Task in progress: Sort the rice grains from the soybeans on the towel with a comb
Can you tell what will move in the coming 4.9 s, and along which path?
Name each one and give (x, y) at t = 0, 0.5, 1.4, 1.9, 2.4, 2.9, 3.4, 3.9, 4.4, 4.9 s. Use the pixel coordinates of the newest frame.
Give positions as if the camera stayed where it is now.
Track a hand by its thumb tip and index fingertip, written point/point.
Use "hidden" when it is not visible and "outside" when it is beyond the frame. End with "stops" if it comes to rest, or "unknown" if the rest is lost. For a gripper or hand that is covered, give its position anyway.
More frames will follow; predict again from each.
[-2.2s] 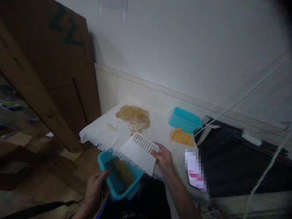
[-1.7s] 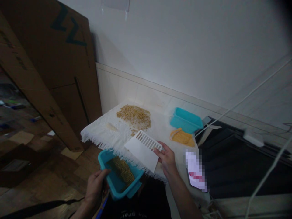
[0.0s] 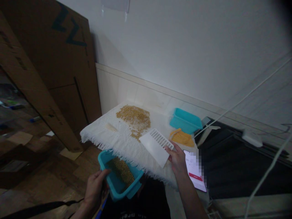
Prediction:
white plastic slotted comb: (156, 147) (152, 147) (149, 147) (145, 147) (146, 150) (141, 155) (156, 144) (156, 143) (153, 146) (150, 146)
right hand: (166, 147)/(169, 141) (162, 146)/(164, 141) (158, 146)/(161, 141) (156, 145)/(158, 139) (157, 148)/(159, 143) (154, 152)/(155, 146) (165, 143)/(168, 138) (165, 143)/(168, 138) (162, 145)/(165, 140) (160, 146)/(162, 140)

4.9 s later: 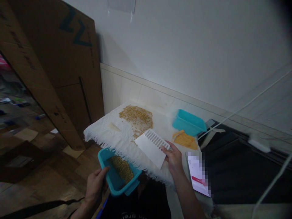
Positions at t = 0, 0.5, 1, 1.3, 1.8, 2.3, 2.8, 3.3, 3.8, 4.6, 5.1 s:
white plastic slotted comb: (152, 147) (147, 145) (146, 149) (144, 149) (143, 149) (150, 143) (152, 144) (148, 144) (141, 146) (151, 139) (149, 138)
teal plastic bin with soybeans: (120, 172) (117, 170) (114, 168) stops
right hand: (162, 147)/(164, 141) (157, 144)/(159, 139) (156, 146)/(159, 141) (155, 146)/(157, 141) (153, 147)/(156, 142) (159, 143)/(162, 138) (161, 143)/(165, 138) (157, 143)/(160, 138) (151, 144)/(153, 139) (160, 139)/(164, 134) (157, 138)/(160, 132)

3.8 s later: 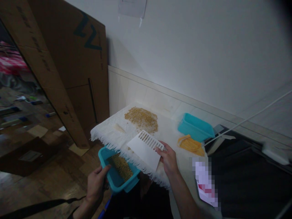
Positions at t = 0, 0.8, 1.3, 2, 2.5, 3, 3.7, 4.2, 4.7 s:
white plastic slotted comb: (146, 149) (156, 142) (154, 141) (146, 145) (139, 152) (166, 142) (164, 146) (162, 149) (157, 149)
right hand: (156, 148)/(159, 142) (165, 143)/(169, 137) (162, 141)/(166, 136) (156, 144)/(158, 139) (149, 149)/(151, 143) (175, 144)/(180, 137) (173, 147)/(177, 140) (172, 149)/(174, 144) (167, 149)/(169, 143)

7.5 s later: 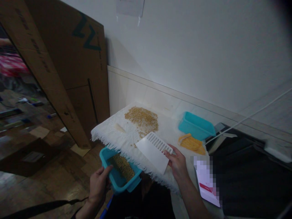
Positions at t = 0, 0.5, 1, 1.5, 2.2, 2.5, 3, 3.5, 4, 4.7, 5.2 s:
white plastic slotted comb: (155, 151) (151, 148) (145, 151) (158, 142) (157, 142) (153, 142) (150, 141) (150, 141) (145, 145) (138, 123) (144, 127)
right hand: (165, 151)/(167, 145) (161, 146)/(163, 141) (156, 149)/(157, 144) (168, 142)/(171, 137) (166, 143)/(169, 138) (162, 142)/(165, 137) (159, 141)/(162, 136) (159, 140)/(161, 136) (155, 143)/(157, 138) (143, 124)/(147, 120) (149, 128)/(151, 124)

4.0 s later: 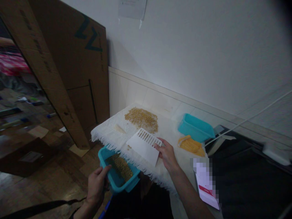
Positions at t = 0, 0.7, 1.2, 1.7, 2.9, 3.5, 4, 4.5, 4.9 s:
white plastic slotted comb: (145, 146) (138, 125) (144, 128) (161, 136) (158, 137) (155, 141) (157, 140) (154, 141) (153, 142)
teal plastic bin with soybeans: (119, 169) (119, 169) (118, 169) (119, 170) (125, 177) (126, 182) (129, 183) (129, 181) (128, 180)
left hand: (111, 165)/(107, 175) (111, 164)/(107, 176) (111, 164)/(107, 175) (112, 165)/(108, 175) (119, 176)/(116, 190) (121, 180)/(117, 195) (124, 181)/(121, 196) (124, 180)/(120, 193) (123, 179)/(120, 192)
right hand: (155, 144)/(157, 139) (143, 125)/(147, 121) (149, 129)/(151, 126) (168, 137)/(171, 133) (166, 146)/(164, 142) (165, 146)/(162, 144) (166, 146)/(163, 144) (164, 147)/(162, 145) (163, 147)/(162, 145)

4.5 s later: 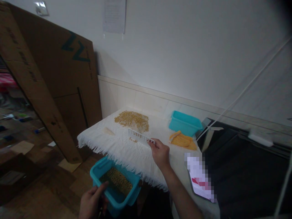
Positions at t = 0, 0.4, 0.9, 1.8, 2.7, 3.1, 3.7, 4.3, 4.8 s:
white plastic slotted comb: (141, 137) (140, 138) (138, 141) (149, 149) (135, 155) (146, 142) (138, 143) (127, 153) (146, 136)
teal plastic bin with soybeans: (115, 183) (114, 182) (114, 180) (112, 178) (108, 176) (107, 175) stops
left hand: (109, 182)/(105, 198) (108, 181)/(105, 197) (107, 180)/(104, 196) (105, 176)/(102, 192) (101, 174)/(99, 190) unknown
right hand: (150, 142)/(149, 141) (150, 143)/(149, 141) (148, 144)/(147, 142) (157, 146)/(161, 141) (145, 149)/(148, 143) (153, 140)/(157, 135) (146, 139)/(150, 135) (138, 145)/(141, 139) (153, 134)/(158, 128)

